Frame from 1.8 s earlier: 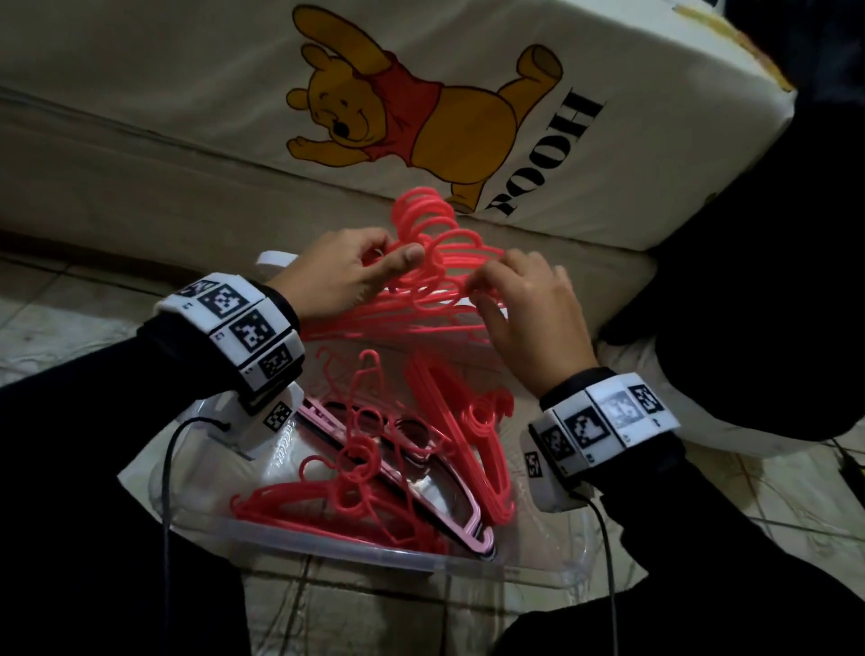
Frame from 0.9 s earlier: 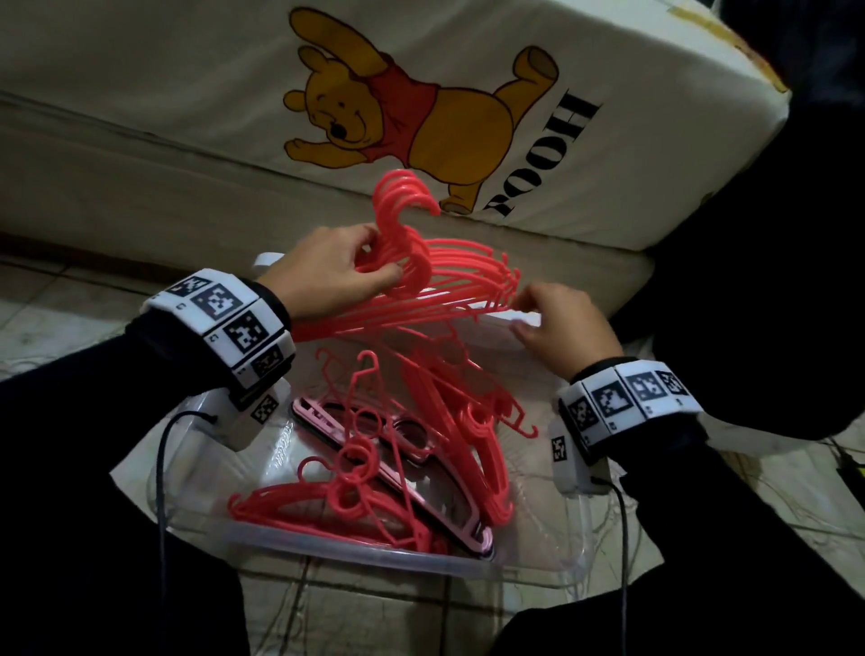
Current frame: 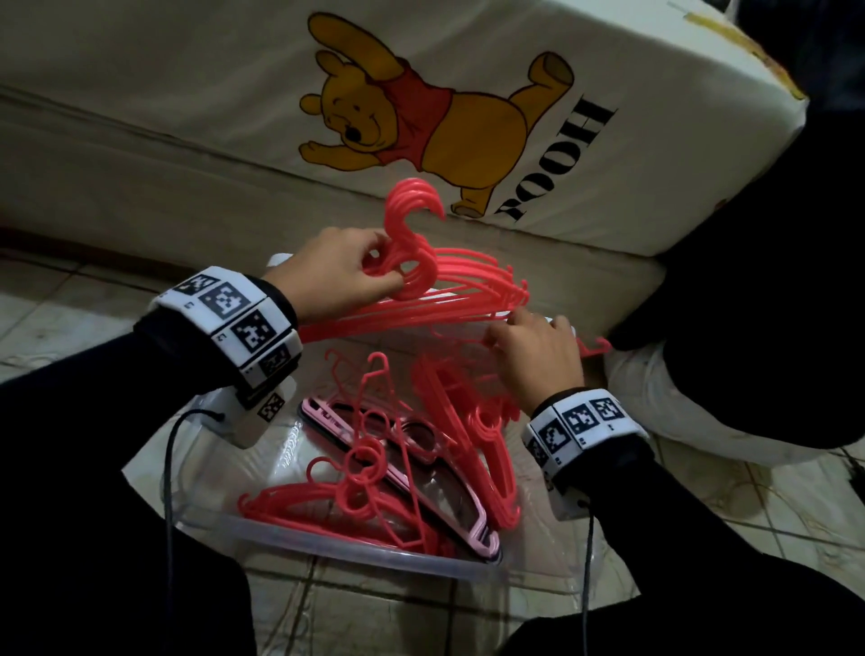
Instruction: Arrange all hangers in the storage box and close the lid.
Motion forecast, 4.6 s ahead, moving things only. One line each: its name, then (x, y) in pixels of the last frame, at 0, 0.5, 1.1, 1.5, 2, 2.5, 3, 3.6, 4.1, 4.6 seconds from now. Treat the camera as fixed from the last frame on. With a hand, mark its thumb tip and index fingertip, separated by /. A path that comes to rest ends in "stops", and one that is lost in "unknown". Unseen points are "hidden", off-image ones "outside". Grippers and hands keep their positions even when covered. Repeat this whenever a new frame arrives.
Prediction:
bunch of red hangers: (409, 281) (401, 255) (428, 296) (429, 298) (440, 333) (440, 348) (427, 318) (412, 272) (411, 278) (418, 274)
thin red hanger: (487, 363) (482, 371) (441, 318) (440, 313) hidden hidden hidden hidden hidden hidden
thin red hanger: (383, 467) (383, 467) (383, 467) (383, 467) (383, 467) (383, 467) (383, 467) (371, 459) (369, 452) (374, 446)
left hand: (418, 273)/(404, 276) (417, 256)/(395, 246) (434, 252)/(423, 285) (446, 291)/(431, 281) (419, 357)/(429, 302) (421, 335)/(421, 324) (396, 302)/(400, 285) (383, 267)/(383, 256) (389, 283)/(385, 249) (411, 295)/(391, 251)
right hand: (494, 342)/(481, 336) (483, 353)/(483, 353) (481, 307)/(479, 296) (474, 304)/(479, 267) (479, 338)/(474, 320) (458, 341)/(457, 326) (469, 329)/(473, 291) (369, 463)/(353, 453) (350, 460)/(352, 455) (354, 464)/(365, 469)

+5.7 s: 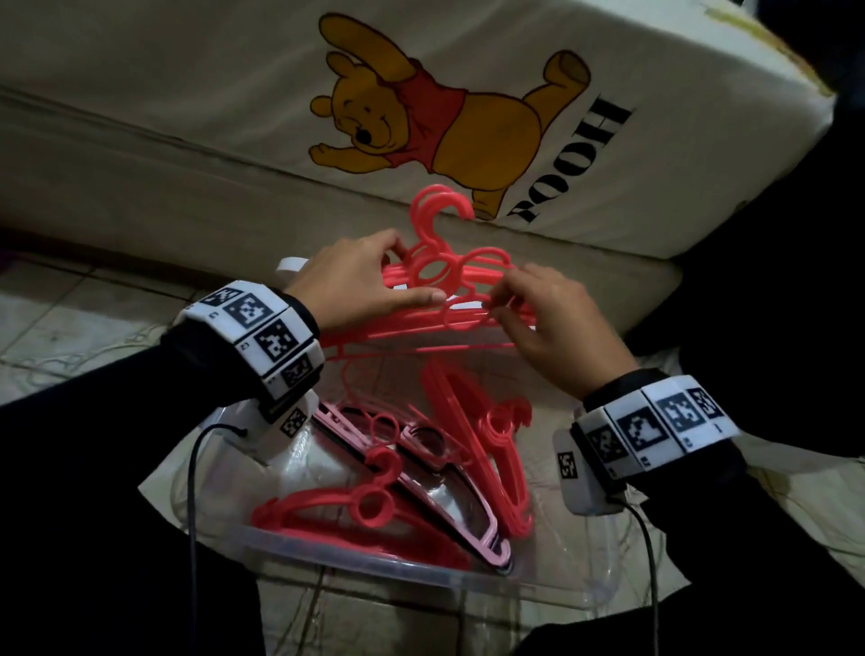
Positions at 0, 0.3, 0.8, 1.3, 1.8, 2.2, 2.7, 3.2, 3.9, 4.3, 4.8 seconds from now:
bunch of red hangers: (430, 281) (438, 294) (442, 310) (447, 330) (421, 292) (428, 280) (431, 278) (422, 268) (427, 283) (444, 302) (445, 306)
thin red hanger: (392, 414) (392, 414) (392, 414) (392, 414) (392, 414) (392, 414) (394, 412) (403, 358) (473, 333) (461, 323) (457, 322)
left hand: (452, 296)/(414, 270) (461, 312)/(424, 281) (453, 331)/(428, 285) (408, 315)/(418, 300) (384, 284)/(385, 272) (394, 274)/(393, 263) (398, 268)/(400, 250) (383, 265)/(387, 246) (441, 317)/(406, 259) (451, 327)/(423, 284) (427, 338)/(420, 281)
right hand: (496, 313)/(491, 309) (495, 310)/(491, 303) (488, 330)/(488, 272) (487, 327)/(484, 320) (469, 377)/(484, 377) (426, 447)/(423, 437) (423, 428)/(429, 430) (461, 393)/(459, 382) (573, 322)/(560, 322) (559, 309)/(553, 309) (550, 325)/(542, 323)

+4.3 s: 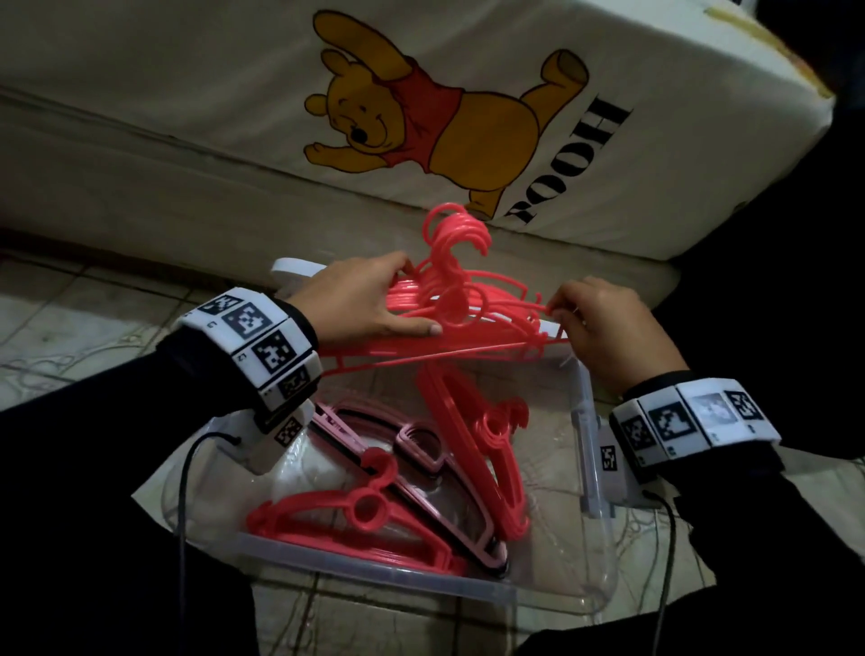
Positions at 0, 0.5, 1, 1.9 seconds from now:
bunch of red hangers: (439, 304) (441, 308) (445, 318) (439, 354)
left hand: (446, 330)/(418, 285) (423, 340)/(415, 283) (422, 321)/(420, 291) (410, 345)/(412, 325)
right hand: (556, 311)/(550, 311) (547, 328)/(539, 326) (498, 344)/(516, 279) (482, 337)/(476, 329)

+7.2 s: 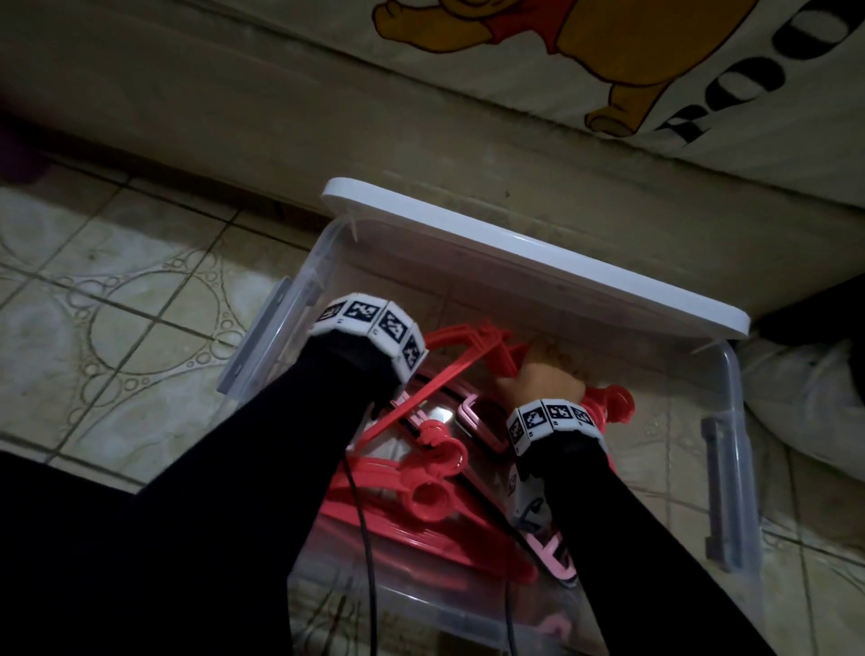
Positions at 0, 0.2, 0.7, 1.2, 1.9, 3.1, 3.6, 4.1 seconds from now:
bunch of red hangers: (419, 372) (417, 368) (403, 373) (400, 373) (400, 373) stops
left hand: (402, 345)/(389, 337) (497, 356)/(450, 330) (449, 371)/(438, 342) (446, 372)/(434, 342) (465, 366)/(432, 338) unknown
right hand: (489, 374)/(530, 355) (486, 372)/(530, 355) (498, 382)/(523, 352) (500, 370)/(525, 354) (506, 341)/(537, 353) (463, 473)/(446, 433) unknown

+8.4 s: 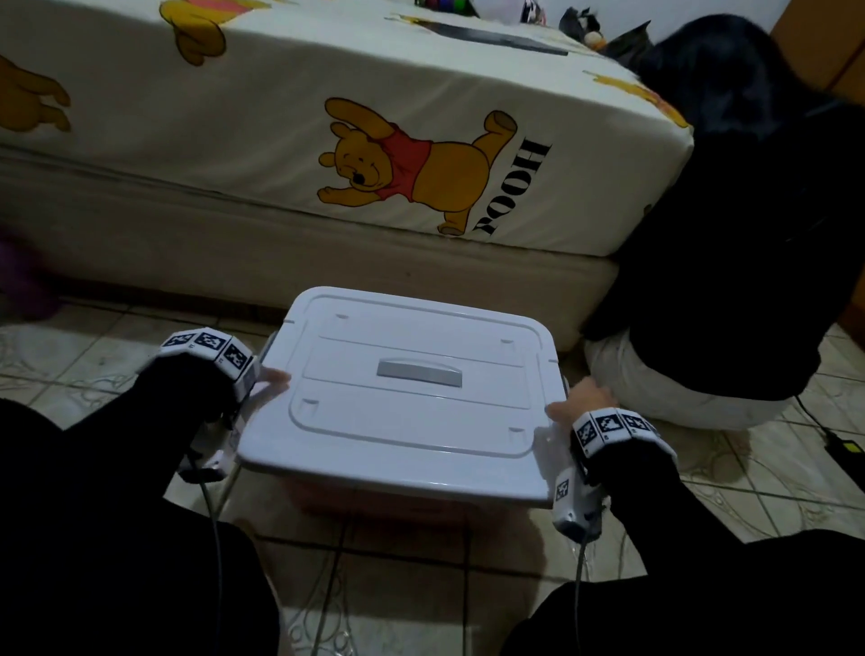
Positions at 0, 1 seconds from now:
left hand: (290, 380)/(249, 386) (294, 363)/(272, 356)
right hand: (551, 412)/(579, 396) (544, 395)/(565, 397)

